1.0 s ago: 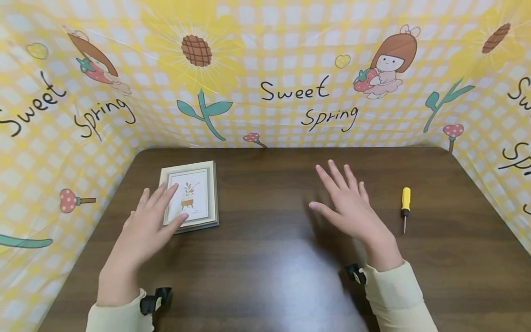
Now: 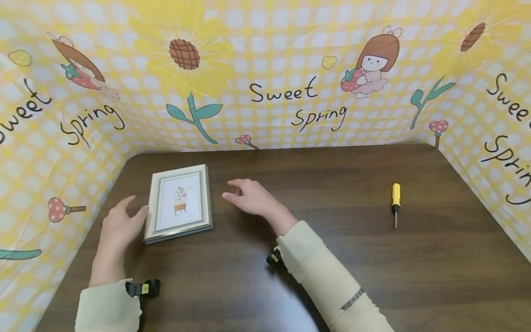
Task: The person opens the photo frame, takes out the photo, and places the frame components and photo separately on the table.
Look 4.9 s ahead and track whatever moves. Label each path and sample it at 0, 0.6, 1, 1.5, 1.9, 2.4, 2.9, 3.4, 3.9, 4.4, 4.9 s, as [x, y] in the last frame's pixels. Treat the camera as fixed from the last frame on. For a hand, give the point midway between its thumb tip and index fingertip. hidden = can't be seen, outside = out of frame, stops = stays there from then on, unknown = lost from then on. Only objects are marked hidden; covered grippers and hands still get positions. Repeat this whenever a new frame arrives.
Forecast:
cream photo frame: [179, 203] [180, 202] [179, 203] [183, 202] [191, 202] [205, 204] [220, 207] [235, 208] [248, 208] [260, 207] [277, 208]
left hand: [135, 198] [142, 208] [143, 213] [146, 213] [155, 212] [169, 213] [185, 216] [199, 216] [213, 217] [226, 215] [243, 214]
right hand: [217, 188] [199, 200] [200, 202] [203, 202] [212, 202] [224, 208] [239, 212] [253, 214] [266, 216] [279, 216] [296, 216]

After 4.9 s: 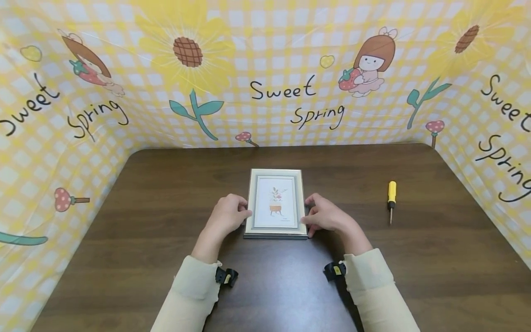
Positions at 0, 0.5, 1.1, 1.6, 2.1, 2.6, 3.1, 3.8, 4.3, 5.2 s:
left hand: [242, 208] [247, 211] [244, 213] [245, 230] [248, 232] [245, 230] [241, 226] [240, 207] [242, 201] [253, 199]
right hand: [294, 211] [299, 213] [304, 182] [297, 173] [293, 176] [292, 177] [290, 178] [288, 178] [284, 180] [282, 182]

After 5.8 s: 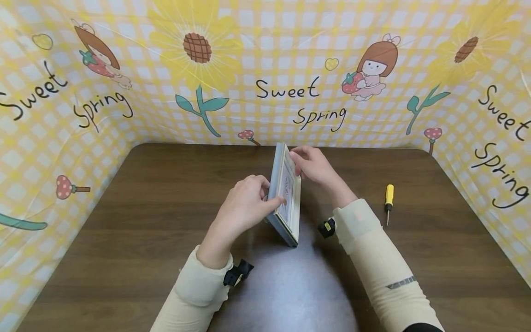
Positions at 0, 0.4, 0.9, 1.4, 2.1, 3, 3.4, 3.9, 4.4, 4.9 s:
cream photo frame: [285, 193] [288, 194] [289, 193] [291, 193] [300, 193] [300, 191] [300, 192] [294, 194] [291, 197] [289, 199]
left hand: [268, 196] [272, 197] [276, 196] [259, 188] [273, 230] [278, 233] [276, 231] [271, 232] [265, 234] [263, 235]
right hand: [281, 153] [275, 146] [278, 149] [284, 149] [296, 150] [301, 150] [305, 153] [306, 161] [306, 168] [305, 173]

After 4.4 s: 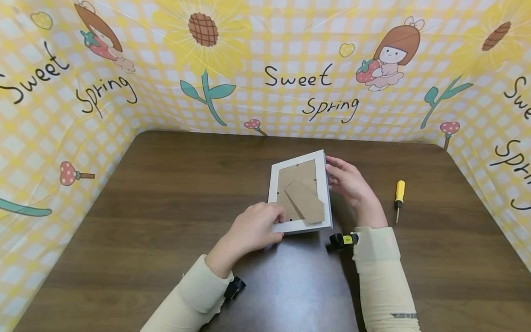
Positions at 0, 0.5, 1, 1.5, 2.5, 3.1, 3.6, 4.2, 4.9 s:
cream photo frame: [299, 192] [296, 194] [290, 196] stops
yellow-handled screwdriver: [399, 198] [399, 198] [399, 198] [399, 198] [399, 198] [399, 196] [388, 192] [379, 174] [348, 168]
left hand: [271, 228] [269, 230] [264, 229] [264, 230] [250, 212] [252, 222] [252, 220] [254, 214] [253, 207]
right hand: [315, 162] [313, 167] [305, 177] [304, 182] [396, 175] [384, 191] [373, 189] [364, 163] [364, 150]

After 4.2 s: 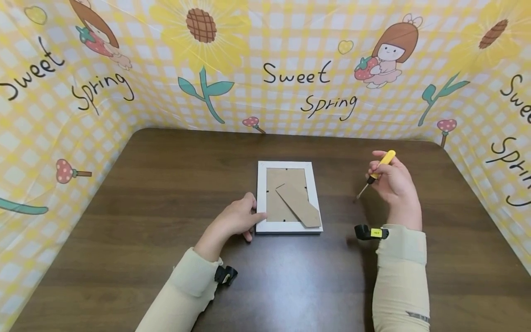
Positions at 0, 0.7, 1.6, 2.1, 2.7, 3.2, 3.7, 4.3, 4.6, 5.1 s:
yellow-handled screwdriver: [377, 172] [347, 165] [302, 177] [297, 182] [296, 183] [296, 186] [292, 183] [277, 177] [273, 178] [269, 177]
left hand: [253, 212] [252, 204] stops
right hand: [363, 160] [363, 148] [314, 161] [308, 166] [307, 171] [305, 173] [299, 167] [277, 158] [270, 157] [264, 157]

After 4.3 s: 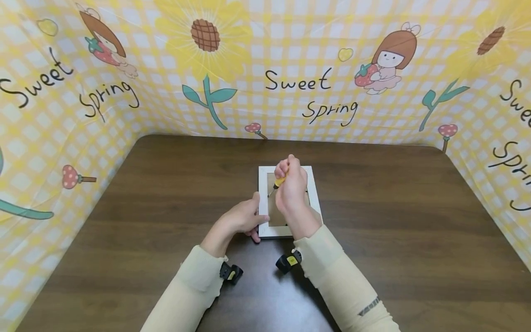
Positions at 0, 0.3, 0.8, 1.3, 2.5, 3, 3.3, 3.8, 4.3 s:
yellow-handled screwdriver: [280, 181] [276, 182] [271, 181] [285, 180] [282, 182] [302, 175] [321, 166] [344, 166] [329, 167]
left hand: [255, 205] [254, 205] [256, 207] [256, 205] [259, 208] [257, 206] [252, 206] [245, 227] [252, 226]
right hand: [280, 162] [272, 162] [266, 161] [287, 160] [279, 161] [308, 150] [321, 139] [317, 148] [306, 168]

